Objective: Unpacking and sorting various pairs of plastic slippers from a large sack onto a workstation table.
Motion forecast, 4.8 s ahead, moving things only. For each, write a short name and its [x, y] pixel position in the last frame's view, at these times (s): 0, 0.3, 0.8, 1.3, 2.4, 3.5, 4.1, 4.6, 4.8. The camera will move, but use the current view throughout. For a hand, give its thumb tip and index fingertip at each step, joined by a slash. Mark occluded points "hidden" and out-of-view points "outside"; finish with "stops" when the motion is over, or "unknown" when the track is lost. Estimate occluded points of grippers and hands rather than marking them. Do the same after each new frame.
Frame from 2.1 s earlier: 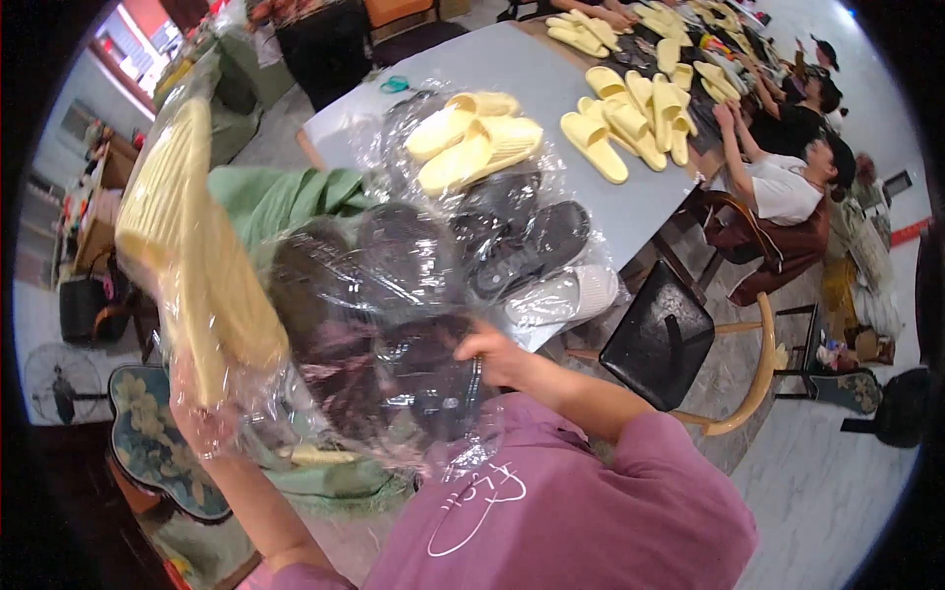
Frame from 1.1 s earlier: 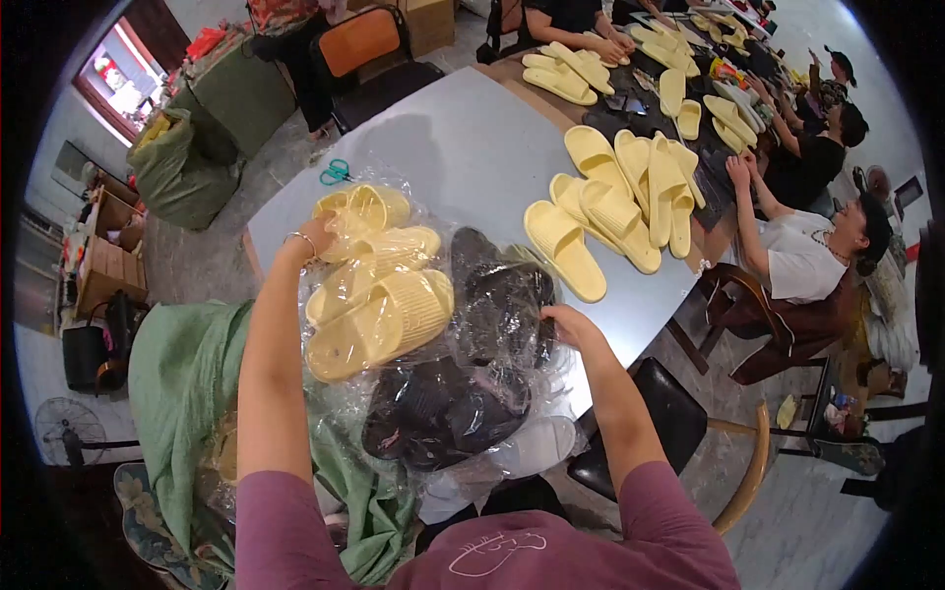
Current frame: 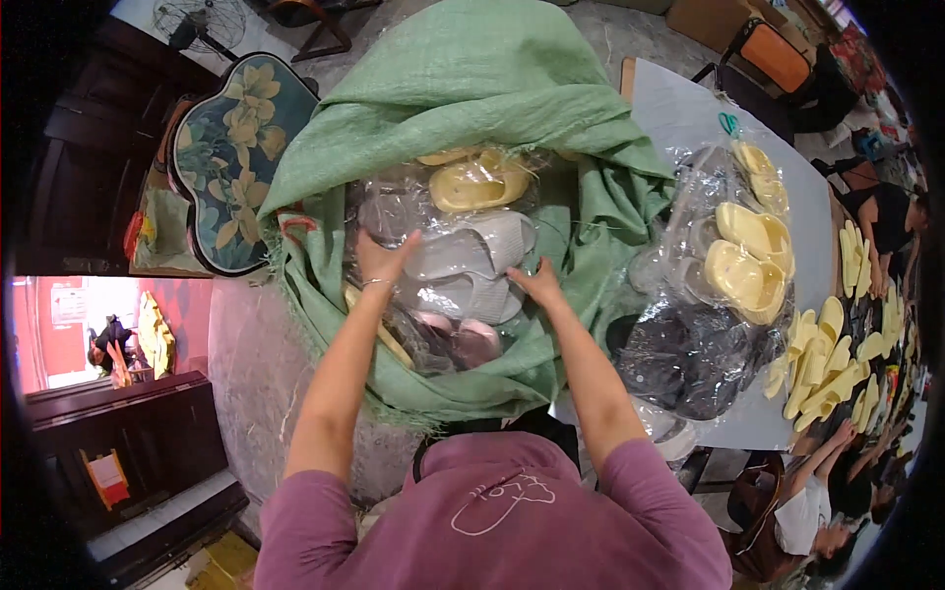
bagged pair of light grey slippers: [465, 265] [467, 268] [415, 240] [593, 121] [729, 206] hidden hidden hidden hidden
bagged pair of pink slippers: [458, 338] [458, 338] [444, 336] [673, 426] [765, 346] [753, 367] [746, 412] stops
bagged pair of black slippers: hidden hidden hidden hidden hidden [406, 521] [382, 351] [380, 355] [502, 443]
bagged pair of yellow slippers: [376, 324] [376, 324] [376, 324] [376, 324] [376, 324] [376, 324] [359, 325] [362, 337] [374, 341]
left hand: [413, 235]/[359, 229] [426, 257]/[409, 244] [353, 244]/[347, 223] [358, 67]/[397, 43] [754, 172]/[742, 176] outside [394, 372]/[386, 349] [363, 339]/[357, 303] [360, 322]/[365, 292]
right hand: [509, 272]/[537, 255] [500, 287]/[535, 269] [479, 350]/[476, 335] [719, 459]/[740, 423] [765, 371]/[793, 376] [766, 391]/[765, 384] [437, 348]/[456, 276] [452, 369]/[441, 340] [544, 413]/[559, 376]

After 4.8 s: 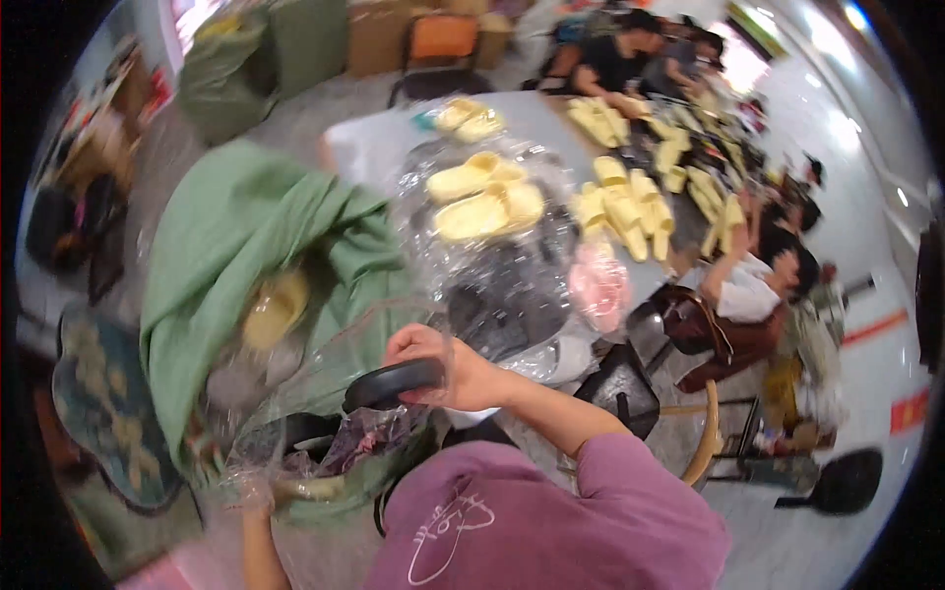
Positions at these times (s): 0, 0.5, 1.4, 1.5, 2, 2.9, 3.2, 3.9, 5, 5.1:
bagged pair of pink slippers: [598, 286] [598, 286] [598, 286] [598, 286] [598, 286] [598, 286] [598, 286] [609, 310] [542, 159] [513, 167]
bagged pair of black slippers: [354, 410] [607, 230] [543, 234] stops
bagged pair of yellow slippers: [303, 487] [297, 488] [358, 312] [424, 314] [466, 292] [508, 110] [521, 150] [491, 137] stops
left hand: [281, 479]/[265, 453] [279, 482]/[269, 467] [298, 384]/[278, 321] [357, 366]/[366, 296] [410, 294]/[435, 278] [412, 314]/[430, 304] [399, 337]/[407, 332] [494, 317]/[500, 323] [361, 400]/[362, 394] [327, 422]/[319, 416]
right hand: [410, 403]/[391, 370] [591, 197]/[581, 178] [469, 221]/[407, 258] [511, 246]/[456, 268] [551, 333]/[521, 298] [555, 126]/[547, 119] [527, 150]/[521, 147] [623, 306]/[643, 306] [573, 151]/[576, 153] [545, 165]/[546, 167]

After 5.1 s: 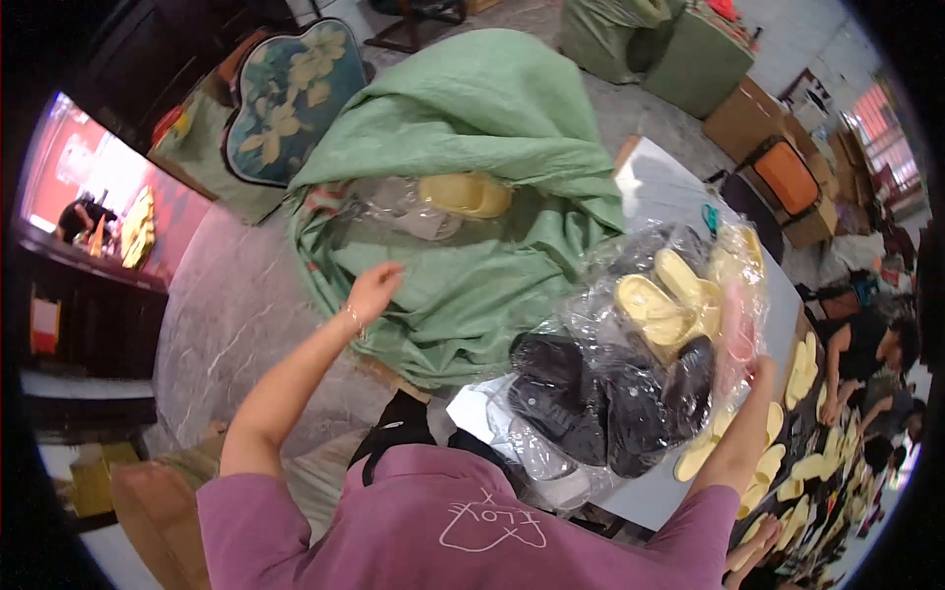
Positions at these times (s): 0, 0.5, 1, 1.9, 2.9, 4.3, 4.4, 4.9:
green woven sack: [458, 206] [470, 203] [497, 217] [501, 217] [464, 182] [477, 188] stops
bagged pair of pink slippers: [737, 327] [754, 343] [764, 385] stops
bagged pair of black slippers: [661, 401] [661, 401] [672, 470] [741, 383] [728, 352] stops
bundle of bagged yellow slippers: [464, 193] [464, 193] [464, 193] [464, 193] [464, 193] [500, 195] [503, 212] [479, 267]
left hand: [398, 279]/[401, 270] [389, 93]/[395, 98] [425, 126]/[423, 113] [443, 119]/[437, 112] [426, 46]/[413, 34] [435, 186]/[444, 181] [439, 203]/[447, 200] [423, 263]/[443, 258]
right hand: [756, 357]/[754, 359] [718, 420]/[731, 437] [658, 473]/[664, 475] [702, 353]/[708, 351] [499, 264]/[518, 244] [470, 170]/[508, 198] [478, 191]/[504, 208] [467, 292]/[481, 287]

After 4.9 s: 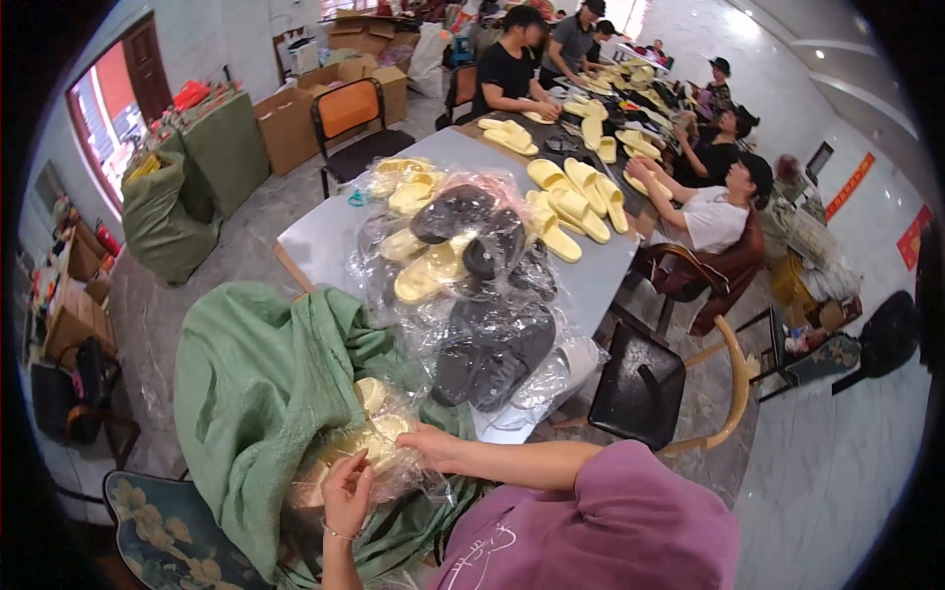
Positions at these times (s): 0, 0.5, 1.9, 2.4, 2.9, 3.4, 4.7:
green woven sack: [295, 420] [294, 425] [350, 419] [354, 385] [337, 387] [320, 401] [506, 118]
bundle of bagged yellow slippers: [369, 435] [425, 380] [596, 343] [525, 236] [510, 259] [495, 278] [428, 187]
left hand: [370, 474]/[366, 456] [485, 504]/[485, 469] [537, 412]/[527, 346] [497, 295]/[487, 254] [423, 270]/[432, 261] [242, 339]/[251, 314] [657, 143]/[664, 128]
right hand: [395, 443]/[389, 433] [486, 420]/[465, 395] [667, 319]/[649, 319] [586, 229]/[575, 227] [569, 263]/[553, 251] [565, 265]/[553, 257] [461, 170]/[456, 168]

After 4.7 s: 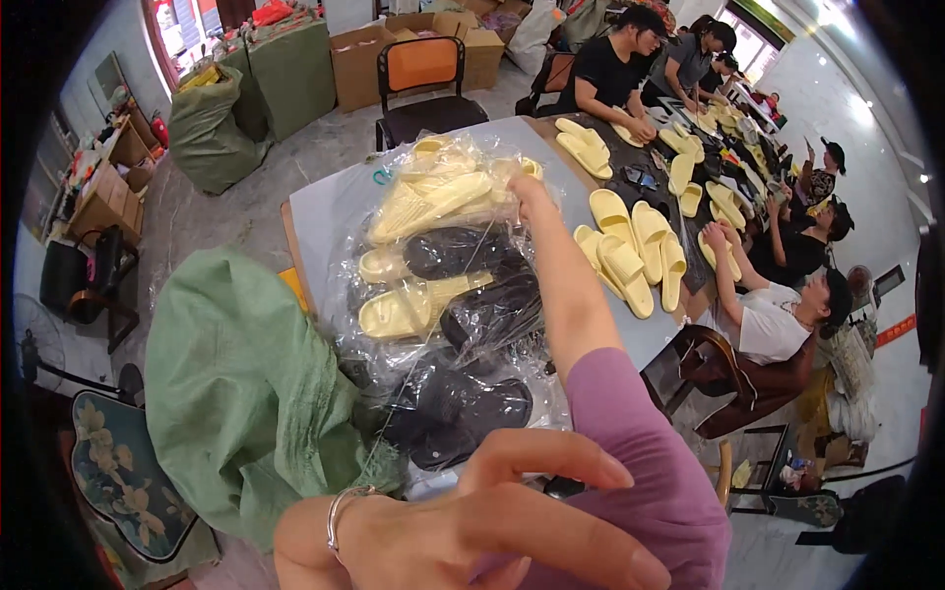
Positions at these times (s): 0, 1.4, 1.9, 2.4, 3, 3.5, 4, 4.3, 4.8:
green woven sack: [251, 398] [212, 490] [235, 439] [225, 457] [230, 427] stops
bundle of bagged yellow slippers: [443, 195] [421, 196] stops
bagged pair of light grey slippers: hidden hidden hidden hidden [260, 469] [256, 468] [265, 480] [420, 470] [505, 397]
right hand: [492, 182]/[490, 176] [351, 552]/[334, 530] [327, 490]/[342, 460] [149, 435]/[152, 415] [275, 465]/[264, 429] [286, 456]/[275, 439] [303, 515]/[274, 498] [500, 487]/[482, 468] [506, 419]/[539, 387]

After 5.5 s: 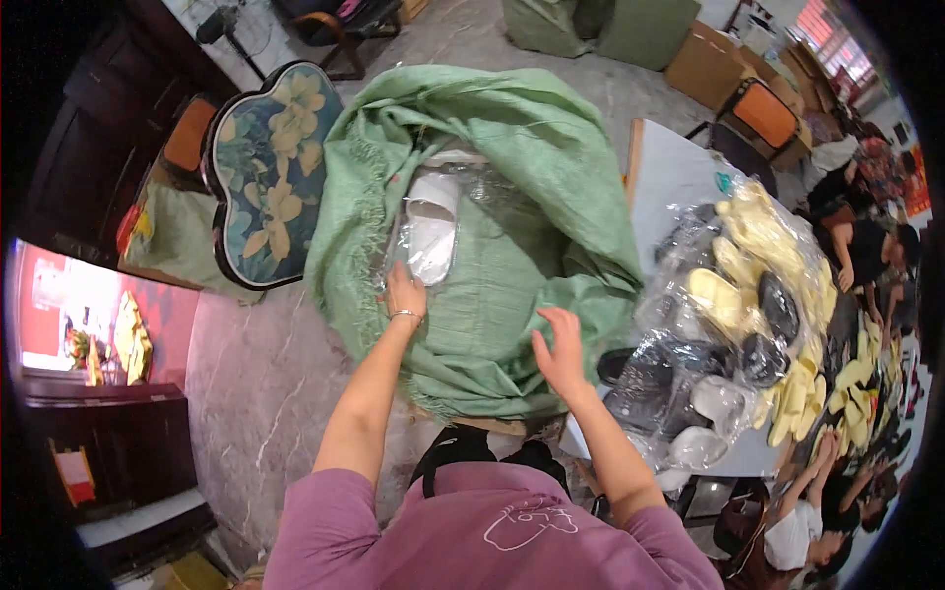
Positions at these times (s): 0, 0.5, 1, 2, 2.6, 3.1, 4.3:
green woven sack: [472, 243] [472, 243] [472, 243] [489, 236] [492, 244] [493, 263] [505, 268]
bagged pair of light grey slippers: [434, 218] [431, 222] [611, 280] [775, 343] stops
left hand: [420, 280]/[402, 260] [395, 278]/[389, 272] [537, 387]/[549, 374] [502, 199]/[523, 155] [516, 246]/[508, 256] [516, 133]/[550, 92] [432, 269]/[404, 272]
right hand: [537, 336]/[543, 313] [426, 274]/[426, 270] [580, 405]/[565, 361] [722, 415]/[722, 403] [567, 260]/[611, 218] [690, 175]/[687, 161] [493, 333]/[527, 290]

